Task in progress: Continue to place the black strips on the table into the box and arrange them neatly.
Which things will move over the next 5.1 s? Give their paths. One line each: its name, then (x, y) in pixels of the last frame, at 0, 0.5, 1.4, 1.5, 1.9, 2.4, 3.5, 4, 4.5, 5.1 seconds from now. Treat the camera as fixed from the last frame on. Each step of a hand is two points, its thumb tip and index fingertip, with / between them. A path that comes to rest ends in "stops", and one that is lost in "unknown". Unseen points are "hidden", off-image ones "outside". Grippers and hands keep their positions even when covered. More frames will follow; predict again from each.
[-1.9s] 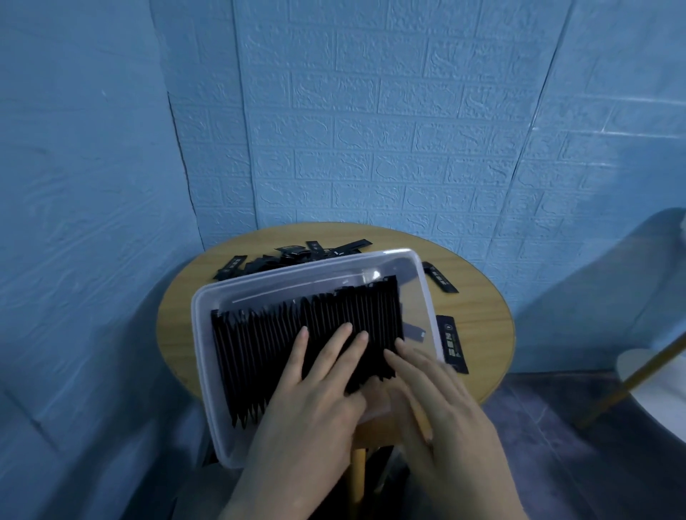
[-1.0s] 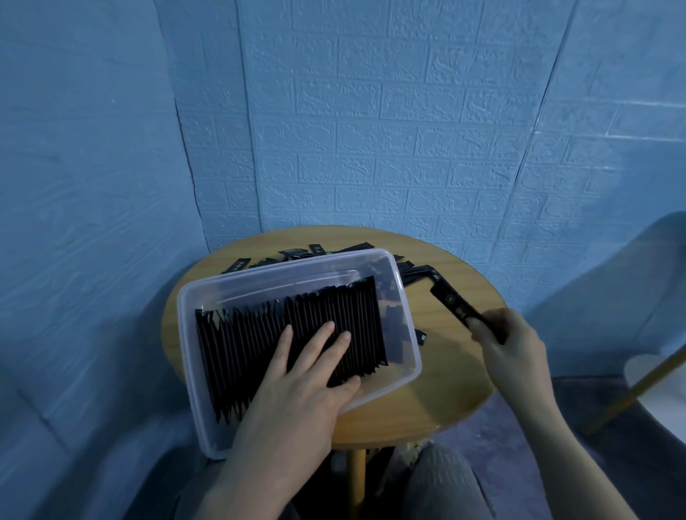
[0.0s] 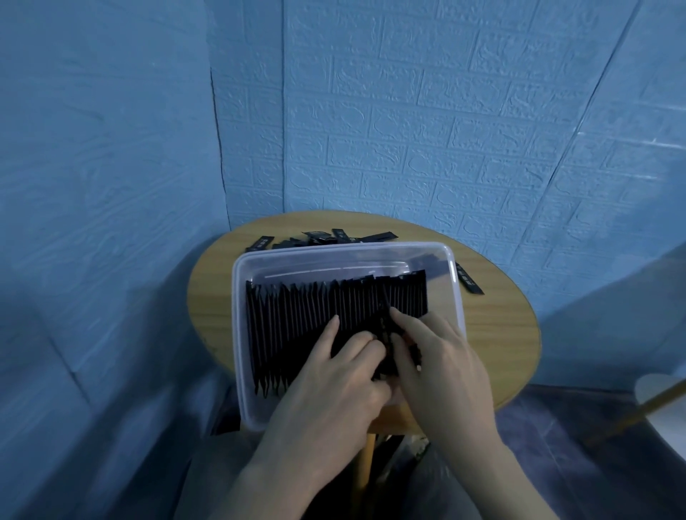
clear plastic box of black strips: (348, 327) (348, 328) (349, 324) (347, 326) (355, 312) (327, 229) (261, 209) (267, 214) (271, 216) (272, 217)
bunch of black strip packets: hidden hidden hidden hidden hidden hidden (361, 284) (358, 297) (375, 295) (406, 250)
left hand: (365, 408)/(375, 405) (359, 402)/(370, 396) (304, 355)/(309, 308) (274, 342)/(273, 282) (270, 329)/(230, 257) (240, 211)/(212, 162) (197, 222)/(168, 200) (204, 226)/(177, 201) (208, 225)/(182, 199) (210, 224)/(185, 198)
right hand: (393, 334)/(388, 310) (399, 344)/(384, 316) (396, 399)/(361, 370) (396, 399)/(360, 374) (400, 382)/(367, 370) (378, 286)/(348, 283) (358, 317)/(345, 306) (310, 309)/(367, 264) (364, 312)/(370, 255) (385, 264)/(399, 223)

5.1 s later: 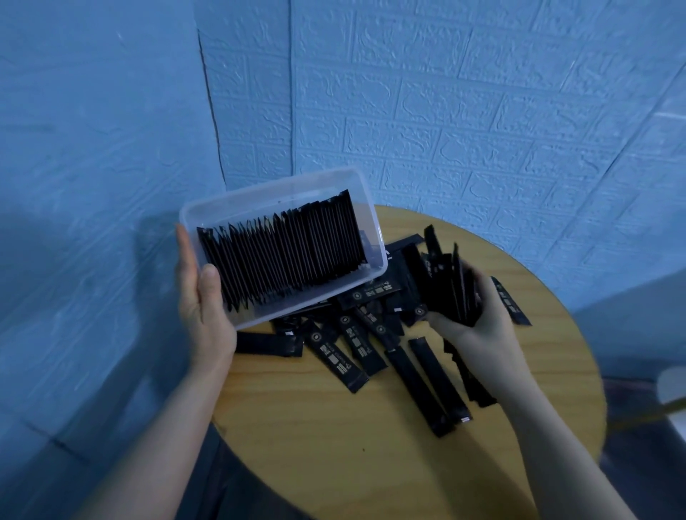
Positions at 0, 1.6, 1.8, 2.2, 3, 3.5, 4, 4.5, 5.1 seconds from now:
clear plastic box of black strips: (285, 248) (354, 334) (371, 353) (382, 359) (393, 362) (396, 370) (395, 376) (401, 378) (404, 376)
bunch of black strip packets: (452, 295) (487, 382) (520, 369) (399, 333) (376, 319) (376, 323) (408, 318) (380, 317) (401, 327)
left hand: (208, 264)/(175, 233) (262, 355)/(222, 310) (282, 369)/(224, 316) (305, 382)/(258, 315) (328, 394)/(272, 315) (330, 394)/(285, 318) (315, 382)/(269, 330) (320, 378)/(283, 328) (316, 378)/(281, 330)
right hand: (426, 313)/(444, 261) (448, 412)/(442, 392) (461, 390)/(462, 374) (371, 355)/(379, 337) (358, 345)/(373, 332) (358, 352)/(373, 338) (386, 347)/(398, 340) (366, 335)/(382, 327) (375, 359)/(384, 332)

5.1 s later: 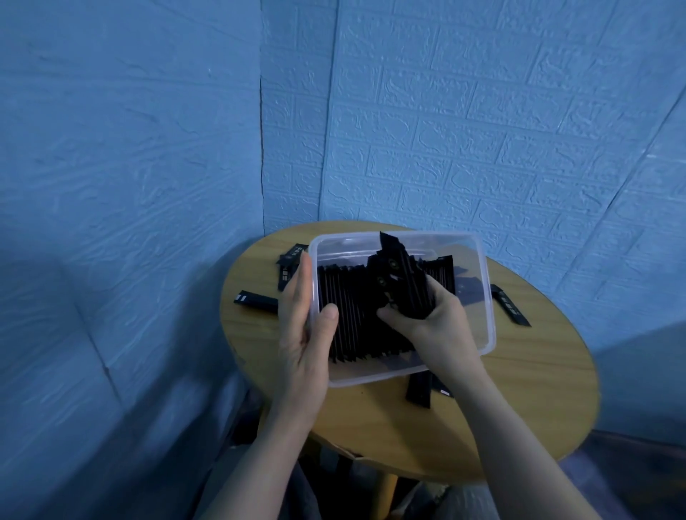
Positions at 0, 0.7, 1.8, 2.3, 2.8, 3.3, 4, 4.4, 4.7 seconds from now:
bunch of black strip packets: (403, 287) (429, 289) (426, 293) (442, 289) (423, 287) (413, 279) (437, 288) (421, 294) (438, 295)
right hand: (379, 311)/(389, 289) (407, 303)/(416, 294) (402, 308)/(424, 296) (428, 302)/(442, 287) (416, 299)/(430, 287) (410, 294)/(422, 283) (409, 304)/(423, 289) (401, 311)/(420, 295) (412, 310)/(431, 296)

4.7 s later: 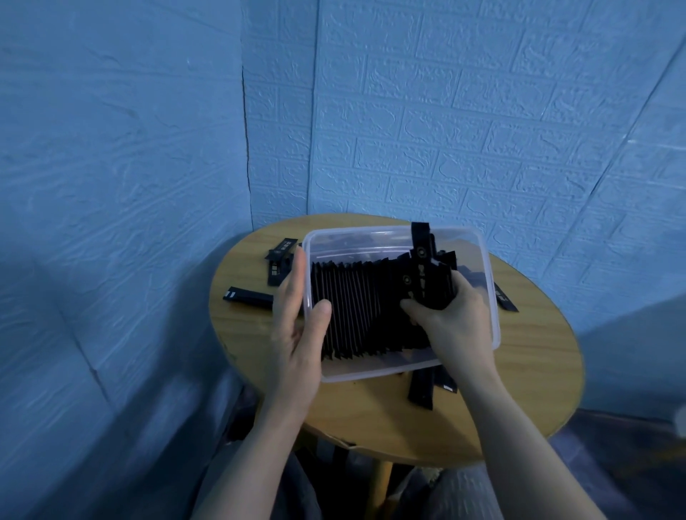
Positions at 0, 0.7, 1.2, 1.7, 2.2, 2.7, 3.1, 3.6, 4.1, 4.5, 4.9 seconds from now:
bunch of black strip packets: (427, 284) (424, 273) (361, 281) (371, 289) (383, 291) (376, 293) (380, 296) (379, 293) (392, 296) (385, 296) (363, 297)
left hand: (322, 300)/(299, 252) (322, 303)/(298, 252) (328, 309)/(298, 251) (332, 333)/(304, 254) (340, 308)/(302, 245) (324, 326)/(304, 253) (334, 320)/(308, 253) (327, 327)/(306, 255) (337, 308)/(304, 249) (330, 321)/(305, 254) (332, 323)/(305, 255)
right hand: (401, 300)/(419, 286) (386, 287)/(403, 277) (335, 289)/(342, 286) (341, 302)/(347, 301) (348, 302)/(351, 294) (344, 308)/(345, 303) (346, 312)/(348, 309) (346, 314)/(344, 302) (356, 308)/(355, 304) (351, 312)/(349, 310) (341, 304)/(348, 292)

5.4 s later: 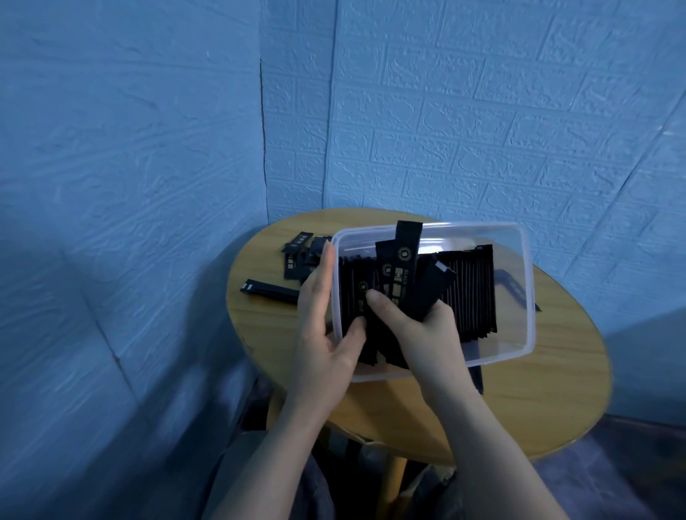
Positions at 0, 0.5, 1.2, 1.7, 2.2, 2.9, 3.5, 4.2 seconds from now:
bunch of black strip packets: (405, 293) (406, 294) (403, 304) (407, 306) (410, 306) (406, 303) stops
left hand: (359, 317)/(331, 244) (360, 312)/(328, 245) (361, 313)/(328, 245) (368, 317)/(329, 247) (374, 318)/(329, 243) stops
right hand: (371, 293)/(371, 291) (372, 299)/(374, 292) (375, 305)/(379, 307) (382, 308)/(387, 321) (382, 306)/(382, 318) (391, 311)/(395, 292) (396, 304)/(396, 299) (390, 307)/(394, 312)

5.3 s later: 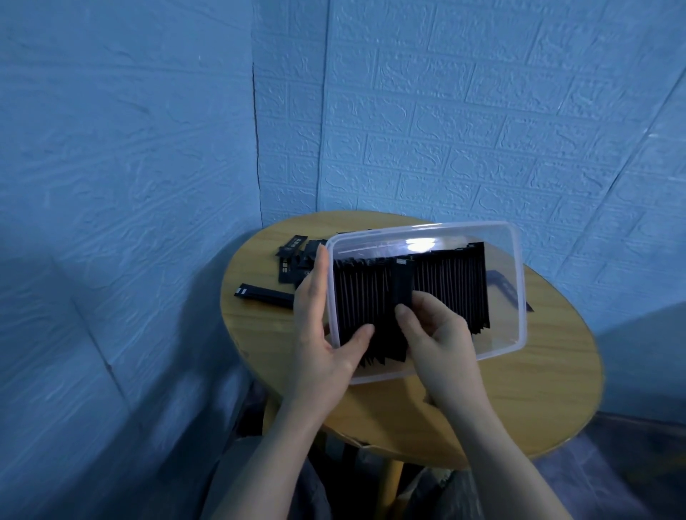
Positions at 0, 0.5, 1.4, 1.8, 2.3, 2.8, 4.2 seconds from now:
clear plastic box of black strips: (426, 299) (426, 299) (435, 307) (430, 299) (422, 288) (420, 288) (346, 213)
left hand: (368, 324)/(322, 247) (368, 323)/(326, 246) (322, 305)/(365, 260) (320, 294)/(361, 248) (329, 288)/(364, 254) (393, 358)/(388, 318) (303, 254)/(313, 246)
right hand: (398, 305)/(388, 304) (383, 315)/(388, 291) (385, 380)/(381, 295) (406, 384)/(385, 301) (416, 353)/(386, 303) (407, 366)/(391, 320) (363, 331)/(356, 300)

